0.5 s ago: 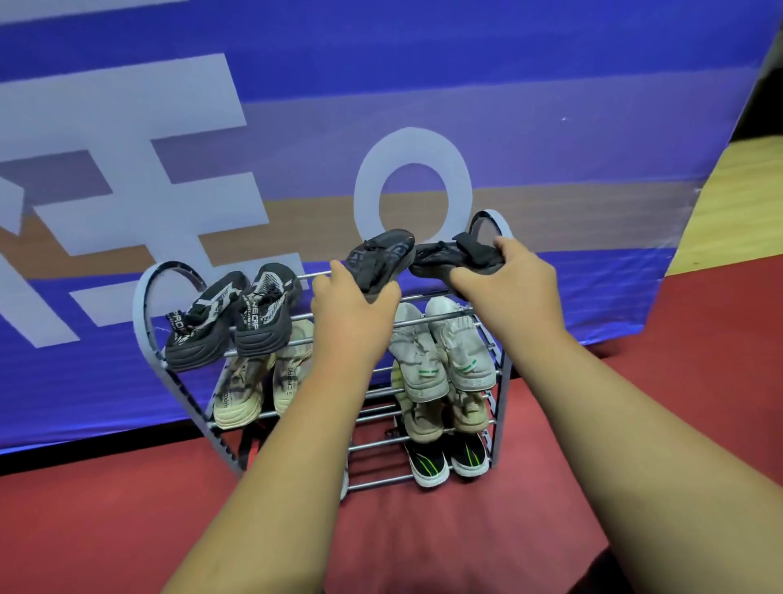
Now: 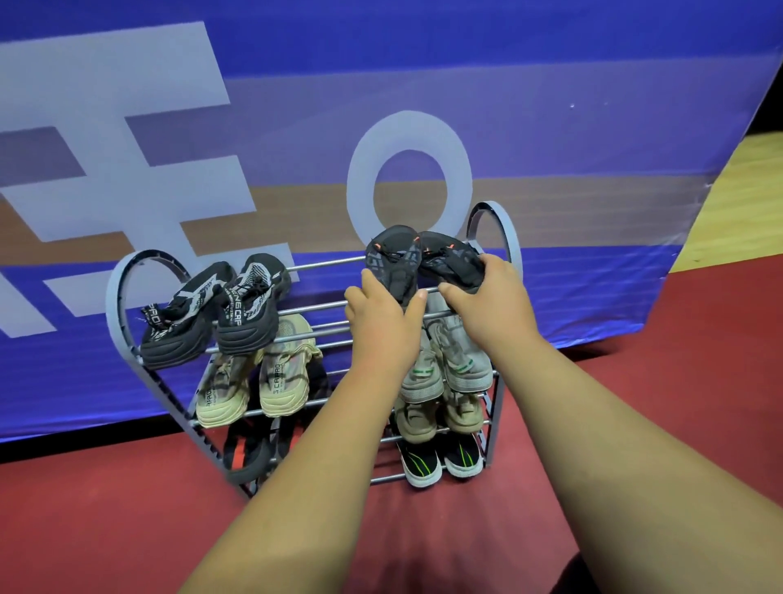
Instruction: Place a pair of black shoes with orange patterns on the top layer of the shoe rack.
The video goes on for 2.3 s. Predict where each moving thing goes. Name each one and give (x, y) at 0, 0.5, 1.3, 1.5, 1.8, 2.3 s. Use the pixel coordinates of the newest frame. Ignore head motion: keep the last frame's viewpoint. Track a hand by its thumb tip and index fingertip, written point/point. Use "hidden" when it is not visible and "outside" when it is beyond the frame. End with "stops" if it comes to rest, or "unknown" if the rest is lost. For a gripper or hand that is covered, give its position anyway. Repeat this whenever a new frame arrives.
black sandal with orange accents: (394, 263) (393, 271) (394, 275) (399, 274) (401, 279) (392, 268)
black sandal with orange accents: (451, 261) (453, 265) (452, 266) (452, 266) (452, 266) (435, 251)
left hand: (422, 287)/(362, 270) (421, 300)/(382, 306) (422, 307)/(390, 308) (431, 305)/(402, 311) (418, 309)/(394, 287) (365, 307)/(375, 288)
right hand: (441, 281)/(462, 266) (450, 292)/(478, 291) (441, 311)/(460, 283) (435, 308)/(460, 285) (452, 308)/(477, 287) (415, 272)/(428, 245)

